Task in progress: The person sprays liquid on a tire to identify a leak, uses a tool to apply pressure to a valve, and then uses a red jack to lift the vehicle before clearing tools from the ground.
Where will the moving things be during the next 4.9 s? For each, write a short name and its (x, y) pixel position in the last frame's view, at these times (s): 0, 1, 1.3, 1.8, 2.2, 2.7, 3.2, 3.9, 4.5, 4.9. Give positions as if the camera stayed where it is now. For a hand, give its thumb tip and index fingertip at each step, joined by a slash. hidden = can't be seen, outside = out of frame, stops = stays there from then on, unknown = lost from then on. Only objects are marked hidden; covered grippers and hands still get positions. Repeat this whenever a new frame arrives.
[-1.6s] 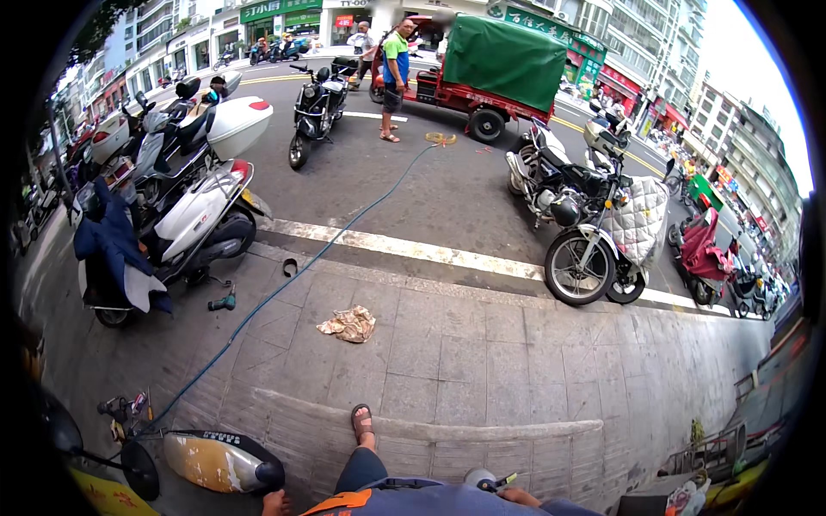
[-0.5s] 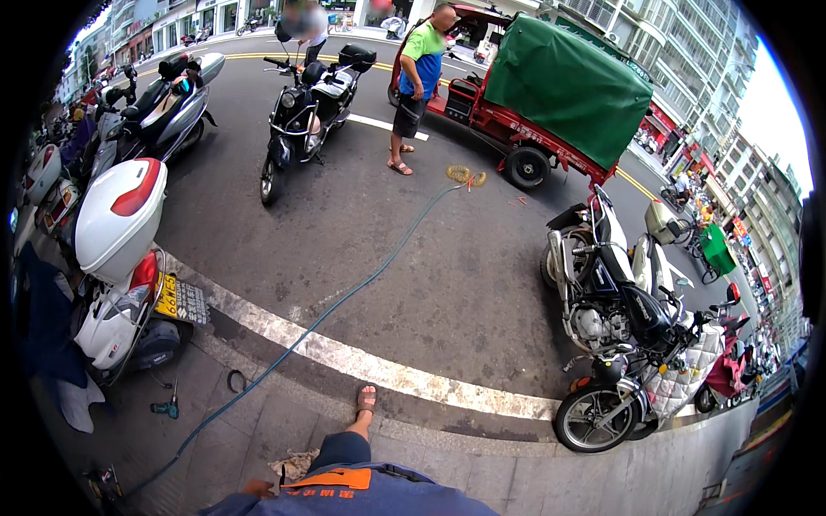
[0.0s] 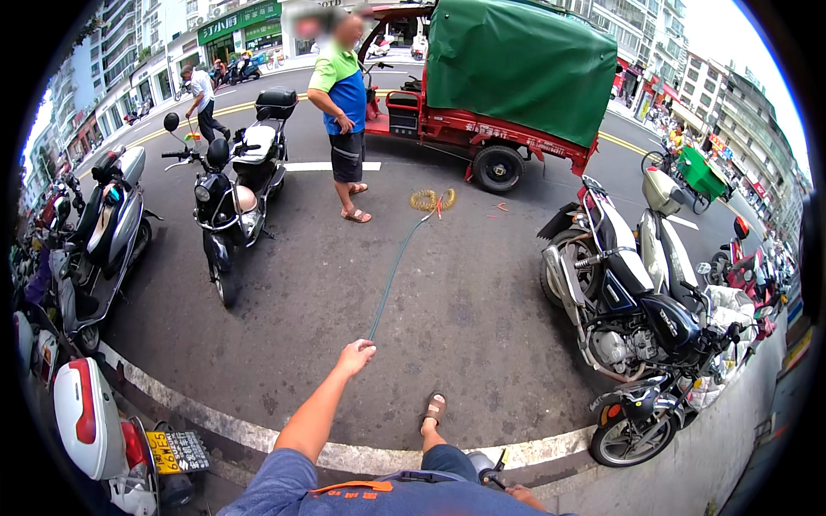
translucent pump spray bottle with black top: (484, 468) (521, 309) (520, 266) (516, 208) (500, 179) (489, 170) (486, 181) (488, 191) (493, 189) (492, 183)
left hand: (374, 348)/(372, 344) (412, 233)/(410, 237) (445, 176)/(443, 180) (491, 195)/(491, 199) (514, 180)/(515, 184) (510, 176)/(512, 179) (492, 184)/(490, 186) (494, 196)/(482, 192) stops
right hand: (500, 481)/(501, 483) (540, 315)/(543, 319) (536, 276)/(540, 280) (534, 208)/(538, 213) (512, 180)/(517, 184) (494, 171)/(497, 171) (489, 183)/(487, 181) (483, 181)/(482, 183) (488, 179)/(489, 180) (492, 166)/(492, 167)

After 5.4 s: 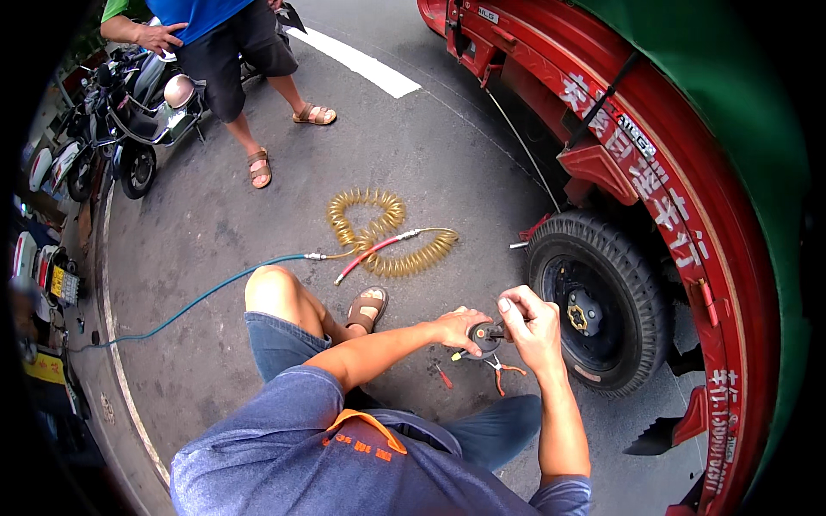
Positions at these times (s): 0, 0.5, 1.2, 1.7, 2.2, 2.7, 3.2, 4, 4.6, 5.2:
translucent pump spray bottle with black top: (481, 335) (488, 339) (493, 330) (492, 333) (484, 333) (500, 344) (472, 322) (555, 294) (583, 272) (577, 276)
left hand: (477, 356)/(491, 319) (490, 361)/(494, 323) (493, 353)/(502, 319) (506, 362)/(515, 327) (497, 368)/(500, 332) (496, 363)/(521, 326) (459, 328)/(470, 299) (548, 270)/(532, 287) (593, 224)/(571, 256) (593, 240)/(566, 265)
right hand: (501, 301)/(502, 303) (499, 306)/(505, 302) (501, 290)/(511, 289) (523, 313)/(528, 313) (491, 319)/(500, 322) (532, 350)/(529, 353) (487, 337)/(484, 332) (625, 269)/(605, 270) (663, 270)/(668, 256) (666, 290)/(671, 275)

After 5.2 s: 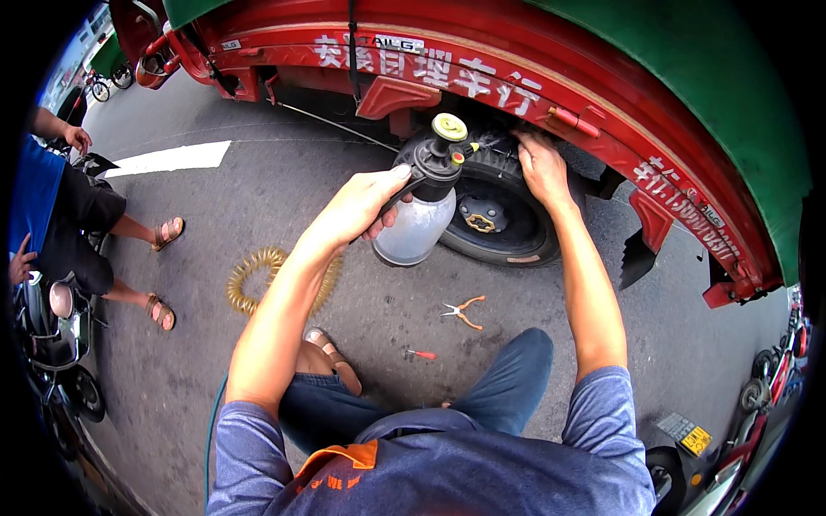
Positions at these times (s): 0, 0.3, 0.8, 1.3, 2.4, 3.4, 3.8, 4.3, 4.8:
translucent pump spray bottle with black top: (419, 204) (427, 216) (421, 204) (399, 201) (385, 187) (361, 166) (364, 146) (332, 156) (337, 157)
left hand: (405, 167)/(406, 203) (409, 180)/(409, 218) (394, 171)/(399, 211) (373, 167)/(379, 202) (365, 153)/(369, 188) (341, 137)/(347, 169) (350, 106)/(353, 142) (320, 124)/(322, 155) (319, 122)/(322, 155)
right hand: (522, 146)/(516, 132) (514, 171)/(528, 147) (509, 172)/(536, 140) (522, 180)/(552, 147) (462, 155)/(487, 114) (523, 176)/(563, 155) (498, 167)/(536, 138) (481, 162)/(515, 130) (564, 201)/(594, 191)

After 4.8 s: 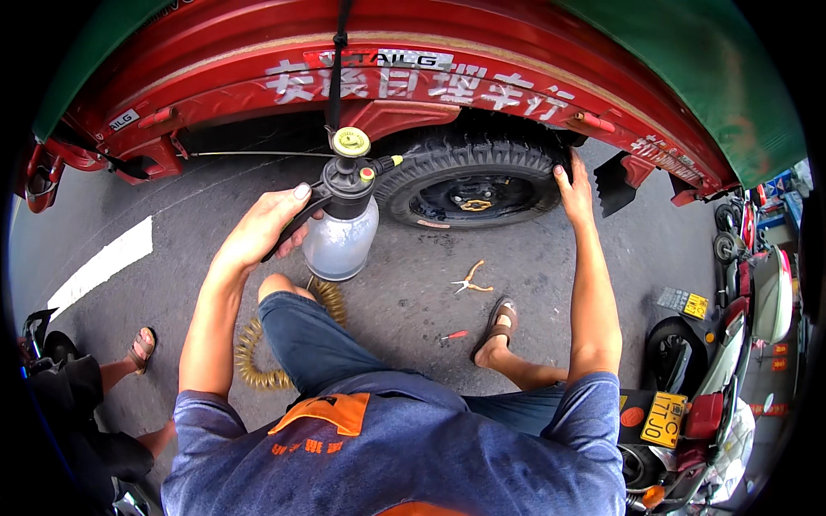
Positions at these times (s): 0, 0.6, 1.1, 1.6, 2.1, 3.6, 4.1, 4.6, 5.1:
translucent pump spray bottle with black top: (343, 215) (388, 195) (336, 220) (320, 220) (333, 225) (312, 244) (329, 235) (309, 242) (327, 226)
left hand: (303, 182)/(316, 218) (354, 158)/(361, 197) (302, 193)/(314, 225) (278, 197)/(297, 229) (292, 202)/(307, 232) (279, 224)/(293, 251) (294, 214)/(309, 242) (283, 218)/(294, 244) (292, 208)/(307, 235)
right hand: (554, 167)/(573, 147) (485, 159)/(517, 119) (487, 159)/(519, 120) (513, 158)/(540, 127) (496, 145)/(519, 115) (517, 143)/(534, 122) (525, 128)/(533, 115) (497, 124)/(505, 109) (526, 129)/(531, 118)

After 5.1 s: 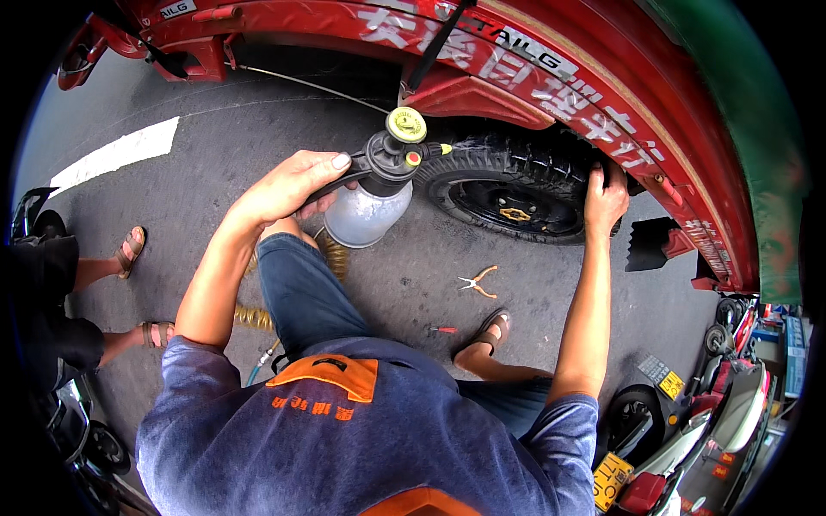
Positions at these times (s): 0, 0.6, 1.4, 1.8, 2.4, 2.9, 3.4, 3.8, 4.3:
translucent pump spray bottle with black top: (376, 187) (439, 195) (360, 188) (382, 184) (357, 215) (391, 202) (392, 201) (366, 209) (390, 187)
black tricycle wheel with treaded tire: (512, 190) (529, 191) (520, 191) stops
left hand: (346, 155)/(349, 188) (412, 165)/(406, 198) (334, 159)/(337, 189) (357, 145)/(363, 179) (338, 188)/(342, 217) (364, 179)/(365, 209) (353, 180)/(358, 209) (344, 184)/(345, 211) (355, 165)/(361, 198)
right hand: (599, 165)/(606, 156) (627, 193)/(627, 179) (627, 192)/(627, 177) (628, 191)/(628, 177) (628, 184)/(629, 174) (582, 149)/(594, 141) (631, 195)/(627, 185) (597, 157)/(605, 147) (607, 168)/(614, 162)

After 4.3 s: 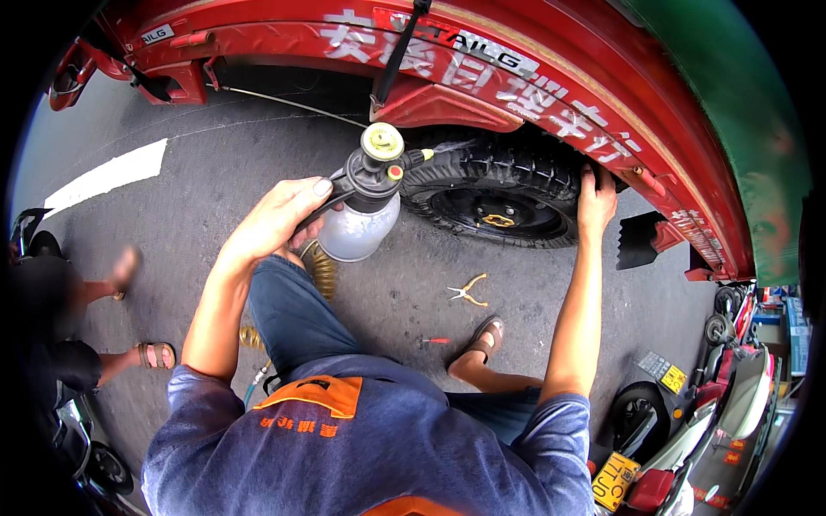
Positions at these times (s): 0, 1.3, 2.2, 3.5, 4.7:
translucent pump spray bottle with black top: (363, 200) (394, 216) (365, 225) (343, 232) (368, 237)
black tricycle wheel with treaded tire: (498, 195) (503, 195) (500, 196) (504, 199) (526, 199)
left hand: (326, 181)/(336, 212) (370, 197)/(371, 224) (332, 210)/(342, 237) (323, 244)/(325, 261) (366, 280)/(365, 275)
right hand: (586, 166)/(594, 160) (594, 170)/(597, 162) (598, 170)/(600, 160) (605, 174)/(606, 163) (638, 185)/(639, 177)

